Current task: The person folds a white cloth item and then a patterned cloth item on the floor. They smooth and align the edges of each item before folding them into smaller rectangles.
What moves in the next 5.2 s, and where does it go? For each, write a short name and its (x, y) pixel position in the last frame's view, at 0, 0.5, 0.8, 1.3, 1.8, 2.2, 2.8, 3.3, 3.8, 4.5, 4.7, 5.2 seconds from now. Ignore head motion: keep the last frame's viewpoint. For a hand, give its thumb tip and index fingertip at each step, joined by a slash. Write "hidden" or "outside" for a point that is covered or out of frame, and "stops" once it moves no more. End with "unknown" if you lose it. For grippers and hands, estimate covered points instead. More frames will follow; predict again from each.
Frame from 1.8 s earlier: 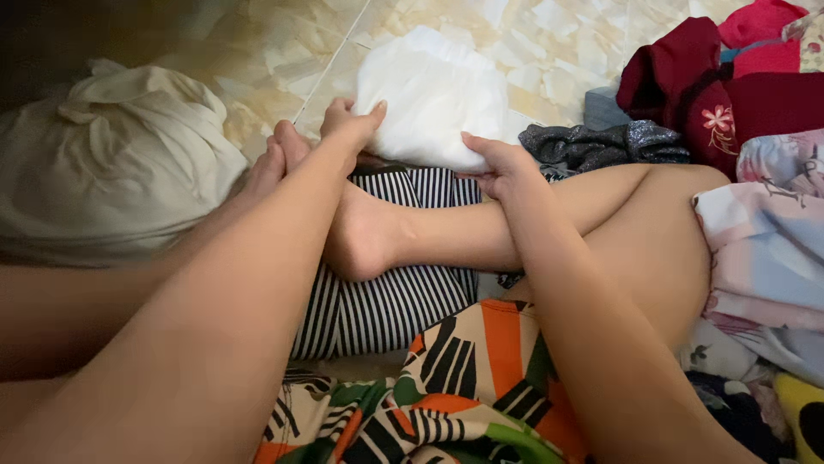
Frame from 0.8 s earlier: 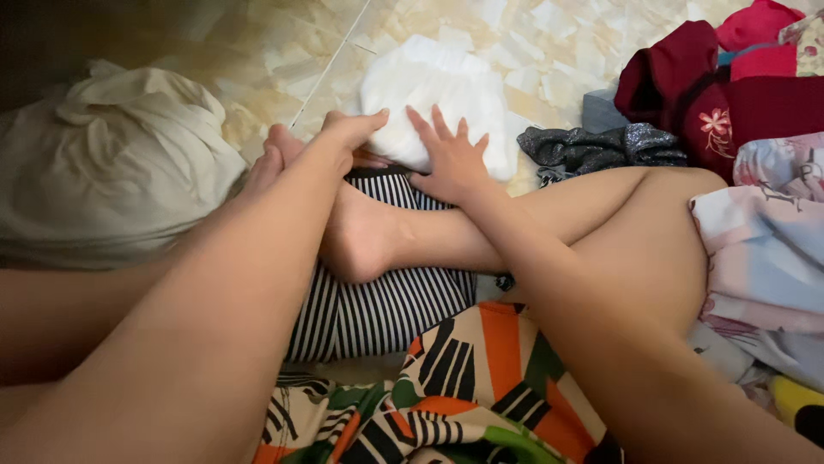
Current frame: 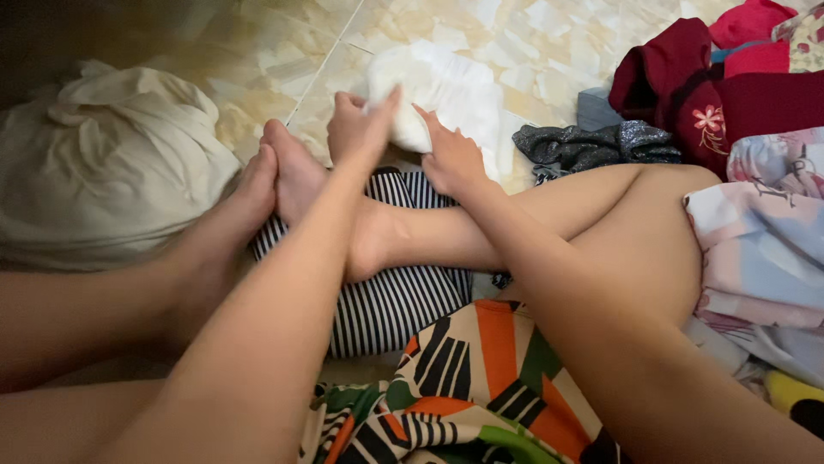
white garment with elastic waistband: (435, 103) (435, 103) (433, 104) (416, 102) (414, 102) (414, 101) (413, 100) (421, 98) (417, 100) (427, 102) stops
left hand: (402, 87)/(364, 106) (419, 173)/(427, 131) (401, 164)/(413, 142) (372, 125)/(385, 132) (376, 140)/(384, 138) (375, 143)/(384, 138) (373, 145)/(384, 139) (412, 143)/(399, 123) (406, 139)/(393, 130) (426, 135)/(408, 118) (424, 149)/(412, 133) (418, 131)/(405, 134)
right hand: (434, 158)/(417, 109) (443, 155)/(422, 119) (440, 166)/(420, 130) (453, 170)/(423, 122) (449, 159)/(424, 131) (451, 161)/(431, 131) (454, 159)/(424, 133) (460, 152)/(445, 125) (432, 169)/(429, 98) (422, 152)/(420, 149) (429, 152)/(414, 142) (420, 150)/(421, 150)

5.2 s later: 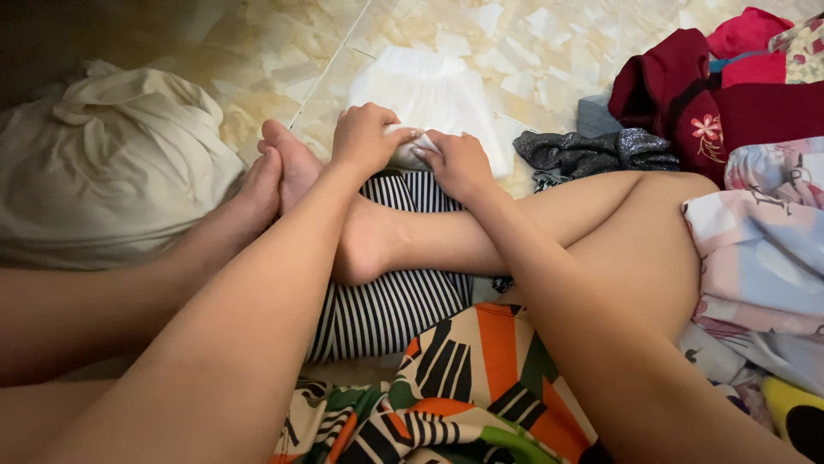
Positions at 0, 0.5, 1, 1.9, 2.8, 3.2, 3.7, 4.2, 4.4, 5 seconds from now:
white garment with elastic waistband: (427, 106) (425, 104) (426, 105) (360, 97) (343, 83) (176, 87) (23, 131) (51, 136) (40, 133) (86, 140)
left hand: (421, 135)/(407, 138) (420, 134)/(407, 136) (411, 118)/(400, 127) (371, 77)/(354, 111) (309, 41)/(324, 45) (39, 60)/(56, 85) (70, 76)/outside (137, 73)/(64, 67) (153, 74)/(74, 66) (131, 51)/(120, 55)
right hand: (422, 154)/(422, 154) (422, 153)/(425, 157) (426, 147)/(422, 148) (366, 120)/(365, 128) (417, 63)/(397, 61) (220, 82)/(219, 75) (125, 122)/(173, 111) (189, 154)/(217, 117) (178, 153)/(216, 118) (407, 154)/(397, 149)

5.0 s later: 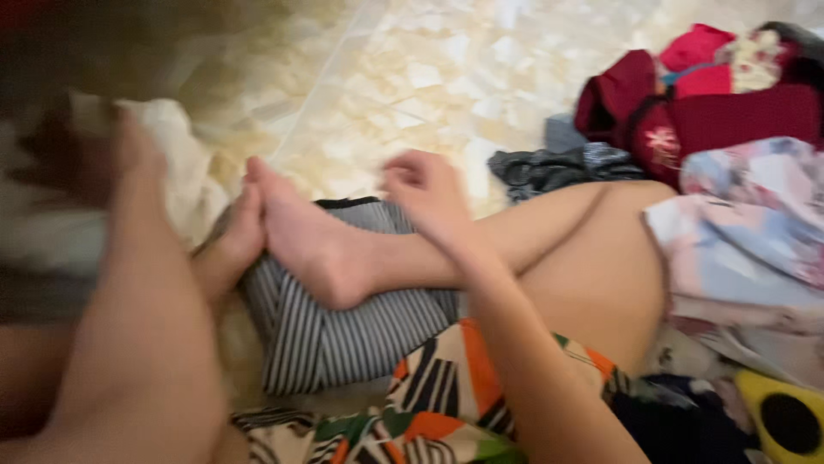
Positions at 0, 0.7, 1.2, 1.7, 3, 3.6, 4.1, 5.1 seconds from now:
white garment with elastic waistband: (90, 193) (165, 193) stops
blue and pink Pink Panther pants: (744, 245) (812, 259) (700, 246) (536, 193) (456, 194) (408, 201) (465, 98) (446, 114)
left hand: (128, 107)/(117, 112) (535, 114)/(521, 141) (378, 244)/(402, 278) (248, 87)/(247, 92) (295, 26)/(313, 27) (299, 137)/(283, 151) (183, 7)/(186, 0) (522, 185)/(524, 190)
right hand: (389, 181)/(379, 177) (583, 202)/(585, 208) (398, 203)/(404, 200) (503, 190)/(567, 145) (445, 204)/(450, 181) (447, 226)/(478, 246) outside (490, 145)/(464, 154)

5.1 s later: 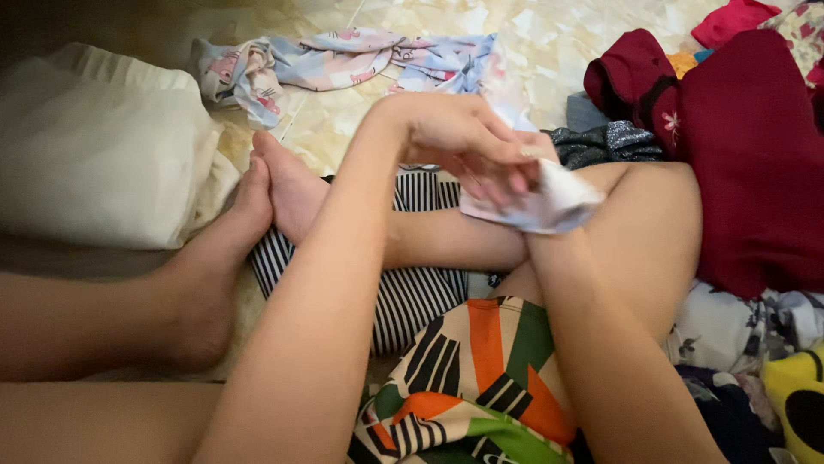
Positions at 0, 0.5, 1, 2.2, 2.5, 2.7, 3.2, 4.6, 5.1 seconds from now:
blue and pink Pink Panther pants: (444, 84) (433, 134) (413, 79) (401, 130) (402, 122) (401, 145) (432, 80) (391, 126) (412, 123)
left hand: (524, 165)/(526, 171) (403, 169)/(397, 147) (286, 127)/(295, 104) (227, 48)/(265, 57) (270, 63)/(273, 65) (287, 78)/(307, 97) outside (261, 132)/(216, 119) (403, 149)/(386, 127)
right hand: (493, 124)/(466, 133) (478, 230)/(449, 206) (642, 48)/(599, 36) (487, 134)/(477, 132) (569, 118)/(536, 99) (517, 135)/(504, 125) (598, 113)/(555, 97) (590, 129)/(550, 129) (594, 129)/(553, 127)

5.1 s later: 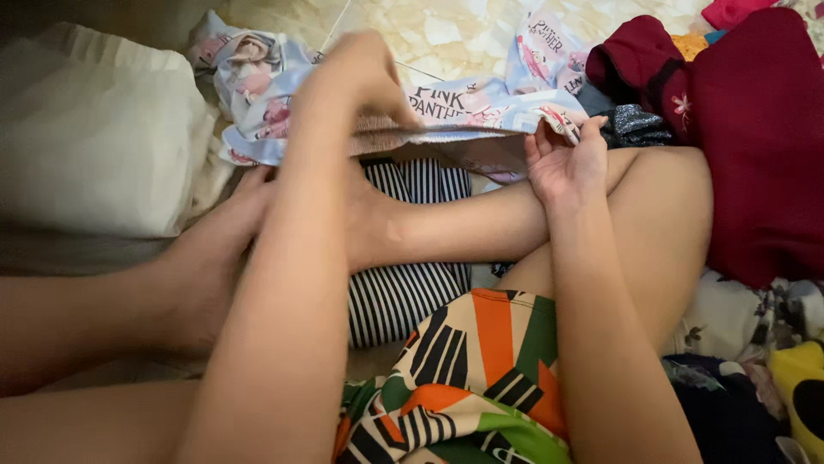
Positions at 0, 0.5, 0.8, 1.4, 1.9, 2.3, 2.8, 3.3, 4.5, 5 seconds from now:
blue and pink Pink Panther pants: (418, 108) (386, 110) (387, 108) (385, 110) (379, 116) (409, 112) (417, 117) (385, 118) (400, 121) (395, 111)
left hand: (409, 135)/(392, 112) (422, 172)/(409, 115) (410, 126)/(412, 111) (437, 152)/(428, 150) (422, 141)/(419, 127) (383, 94)/(410, 79) (387, 89)/(413, 74) (450, 121)/(473, 117) (519, 129)/(514, 125) (520, 107)/(495, 118)
right hand: (606, 114)/(563, 113) (606, 116)/(559, 115) (607, 116)/(560, 115) (606, 117)/(561, 122) (603, 119)/(559, 127) (550, 111)/(527, 113) (457, 138)/(477, 181) (411, 179)/(431, 148) (506, 137)/(523, 132) (539, 110)/(533, 114)

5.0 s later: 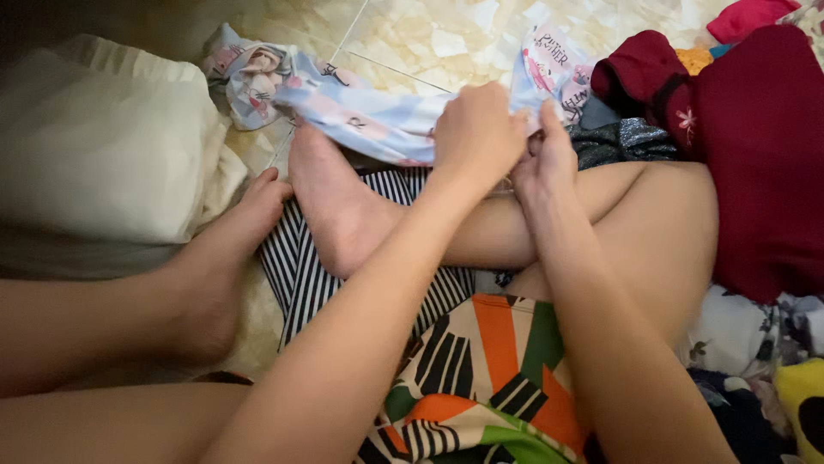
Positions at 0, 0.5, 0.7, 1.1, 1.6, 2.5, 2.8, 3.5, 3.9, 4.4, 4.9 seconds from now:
blue and pink Pink Panther pants: (399, 119) (409, 112) (410, 112) (411, 116) (412, 120) (417, 120) (422, 121) stops
left hand: (523, 116)/(498, 127) (512, 136)/(476, 150) (508, 140)/(486, 153) (512, 142)/(491, 151) (511, 126)/(503, 138) (486, 120)/(465, 129) (485, 128)/(467, 132) (478, 126)/(463, 131) (479, 125)/(465, 130) (476, 136)/(462, 125) (477, 134)/(463, 124)
right hand: (542, 118)/(536, 122) (565, 99)/(544, 112) (574, 98)/(549, 111) (582, 97)/(553, 109) (571, 96)/(547, 112) (557, 102)/(534, 116) (553, 102)/(531, 117) (542, 98)/(524, 117) (543, 101)/(527, 118) (547, 107)/(527, 110) (547, 108)/(526, 109)

